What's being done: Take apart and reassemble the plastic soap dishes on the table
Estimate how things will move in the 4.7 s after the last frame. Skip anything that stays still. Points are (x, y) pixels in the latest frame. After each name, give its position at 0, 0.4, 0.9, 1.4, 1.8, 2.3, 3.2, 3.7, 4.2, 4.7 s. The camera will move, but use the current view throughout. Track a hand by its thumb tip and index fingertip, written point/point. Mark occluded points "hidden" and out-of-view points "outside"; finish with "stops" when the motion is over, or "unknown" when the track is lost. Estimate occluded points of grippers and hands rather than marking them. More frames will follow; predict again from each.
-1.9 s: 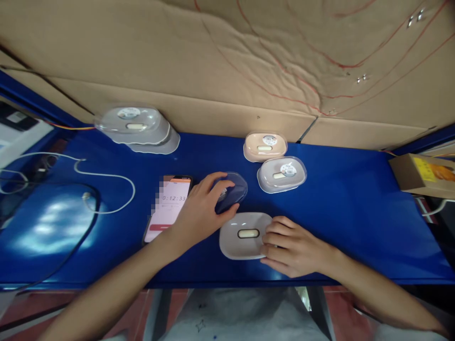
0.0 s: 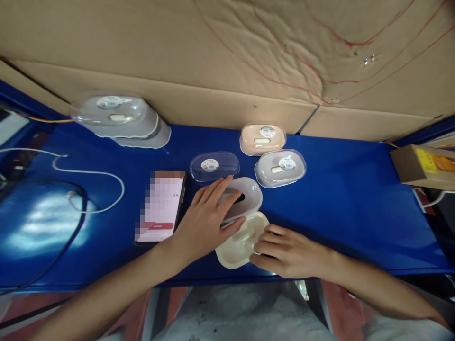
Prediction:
clear soap dish lid with sticker: (214, 167) (214, 167) (214, 167) (214, 167) (214, 167) (214, 167) (214, 172) (234, 191) (250, 206) (251, 203)
gray slotted soap dish tray: (237, 198) (235, 195) (233, 197) (245, 195) (247, 205) (246, 210) (250, 221) (248, 219) (250, 213) (251, 208)
cream soap dish base: (242, 240) (242, 240) (244, 240) (251, 252) (248, 229) (249, 226) (250, 221) (248, 217) hidden hidden
left hand: (241, 216)/(241, 195) (242, 214)/(242, 193) (220, 278)/(210, 269) (254, 279)/(277, 251) (234, 222)/(266, 217) (251, 251)/(269, 229) (223, 197)/(229, 184) (237, 205)/(237, 184) (248, 229)/(255, 204) (242, 225)/(258, 202)
right hand: (258, 258)/(253, 257) (257, 261)/(252, 259) (269, 227)/(261, 223) (265, 213)/(254, 206) (272, 220)/(261, 217) (274, 216)/(262, 217) (261, 244)/(251, 235) (260, 239)/(252, 232) (258, 232)/(253, 203) (265, 226)/(258, 199)

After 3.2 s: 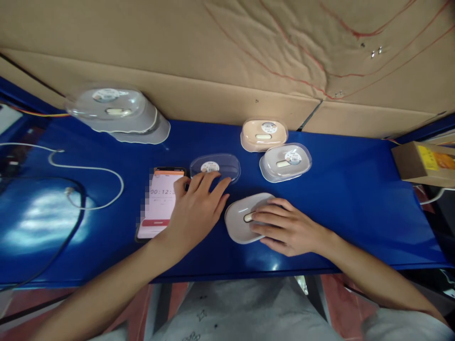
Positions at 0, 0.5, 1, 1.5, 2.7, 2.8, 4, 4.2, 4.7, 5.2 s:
clear soap dish lid with sticker: (215, 169) (235, 187) (251, 202) (252, 199) (251, 196) (251, 197) (250, 194) (249, 193) (243, 187) (221, 147)
gray slotted soap dish tray: (251, 217) (249, 215) (252, 209) (252, 205) (251, 201) (251, 201) (250, 198) (249, 197) (244, 191) (222, 152)
cream soap dish base: (252, 217) (249, 213) hidden hidden hidden hidden hidden hidden hidden (223, 152)
clear soap dish lid with sticker: (287, 160) (287, 160) (287, 160) (287, 160) (287, 160) (287, 160) (287, 160) (287, 160) (290, 159) (278, 175)
gray slotted soap dish tray: (284, 165) (284, 165) (284, 165) (284, 165) (284, 165) (284, 165) (284, 165) (284, 165) (287, 164) (276, 179)
cream soap dish base: (282, 164) (282, 164) (282, 164) (282, 164) (282, 164) (282, 164) (282, 164) (282, 164) (286, 163) (275, 178)
left hand: (224, 194)/(230, 180) (238, 201)/(238, 180) (249, 226)/(256, 201) (243, 222)/(259, 198) (245, 220)/(249, 187) (245, 220)/(249, 186) (241, 213)/(251, 197) (240, 212)/(249, 196) (235, 204)/(243, 192) (239, 209)/(249, 179)
right hand: (262, 240)/(252, 231) (261, 235)/(254, 228) (259, 229)/(254, 200) (266, 222)/(259, 195) (264, 216)/(255, 193) (263, 217)/(255, 193) (264, 219)/(260, 188) (265, 215)/(260, 185) (280, 200)/(283, 172) (280, 198)/(282, 172)

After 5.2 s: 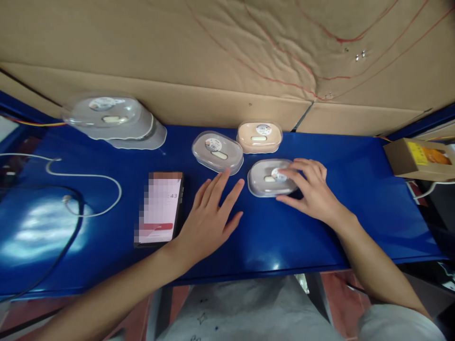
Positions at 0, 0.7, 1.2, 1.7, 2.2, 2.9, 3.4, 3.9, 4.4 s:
cream soap dish base: (220, 155) (220, 155) (220, 155) (260, 225) (261, 257) (259, 253) (255, 241) (245, 214) (219, 155)
clear soap dish lid with sticker: (273, 175) (272, 172) (270, 170) (270, 170) (270, 170) (273, 166) (289, 164) stops
gray slotted soap dish tray: (272, 180) (261, 224) (259, 217) (269, 207) (266, 198) (267, 198) (266, 197) (264, 199) (252, 202)
cream soap dish base: (270, 179) (259, 222) (257, 215) (260, 227) (261, 258) (259, 253) (255, 242) (245, 213) (253, 201)
left hand: (237, 211)/(245, 180) (244, 241)/(258, 208) (248, 239)/(254, 198) (243, 236)/(252, 197) (239, 280)/(249, 247) (245, 281)/(247, 249) (241, 264)/(243, 235) (243, 231)/(237, 196) (242, 212)/(233, 180)
right hand: (277, 198)/(277, 172) (278, 189)/(279, 169) (263, 246)/(253, 214) (274, 225)/(264, 202) (265, 221)/(259, 200) (287, 177)/(281, 165) (277, 216)/(269, 196) (278, 219)/(263, 209) (265, 222)/(248, 219)

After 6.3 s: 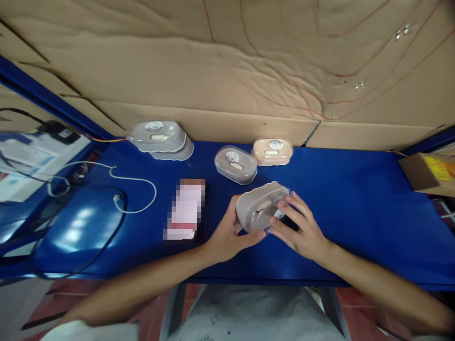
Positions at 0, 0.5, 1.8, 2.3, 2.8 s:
clear soap dish lid with sticker: (267, 212) (269, 225) (264, 203) (266, 192) (276, 183)
gray slotted soap dish tray: (262, 206) (266, 218) (263, 205) (265, 195) (274, 187)
cream soap dish base: (264, 206) hidden (263, 200) (264, 192) (273, 182)
left hand: (265, 232)/(256, 201) (263, 232)/(261, 207) (244, 194)/(254, 193) (243, 187)/(254, 185) (277, 179)/(280, 174)
right hand: (273, 227)/(266, 222) (266, 241)/(258, 230) (268, 230)/(265, 201) (270, 220)/(264, 187) (280, 209)/(275, 175)

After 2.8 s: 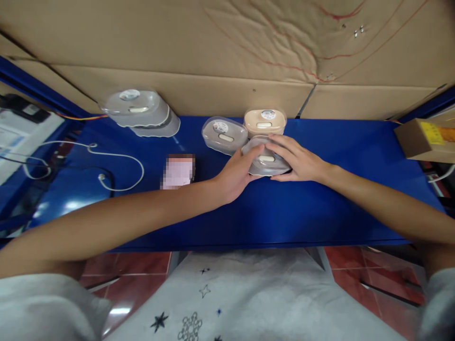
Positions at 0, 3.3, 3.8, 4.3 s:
clear soap dish lid with sticker: (267, 154) (307, 124) stops
gray slotted soap dish tray: (267, 159) (306, 129) stops
cream soap dish base: (267, 158) (305, 130) stops

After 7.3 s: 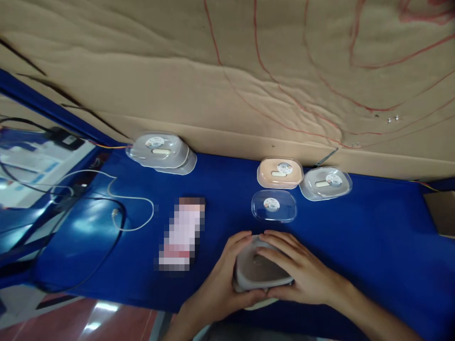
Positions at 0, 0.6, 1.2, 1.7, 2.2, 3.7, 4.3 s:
clear soap dish lid with sticker: (274, 206) (274, 206) (274, 206) (274, 206) (274, 206) (274, 203) (257, 230)
gray slotted soap dish tray: (262, 264) (270, 244) (265, 241) (265, 240) (257, 242) (255, 243) (257, 235)
cream soap dish base: (257, 292) (255, 276) (260, 288) (266, 284) (261, 281) (254, 242) hidden
left hand: (261, 298)/(249, 238) (247, 296)/(253, 290) (258, 318)/(255, 311) (257, 276)/(269, 253) (251, 263)/(254, 225) (244, 260)/(250, 224) (250, 252)/(243, 210)
right hand: (267, 299)/(255, 254) (277, 266)/(270, 253) (277, 264)/(267, 254) (278, 299)/(274, 289) (277, 298)/(268, 293) (288, 223)/(283, 203) (273, 252)/(267, 240)

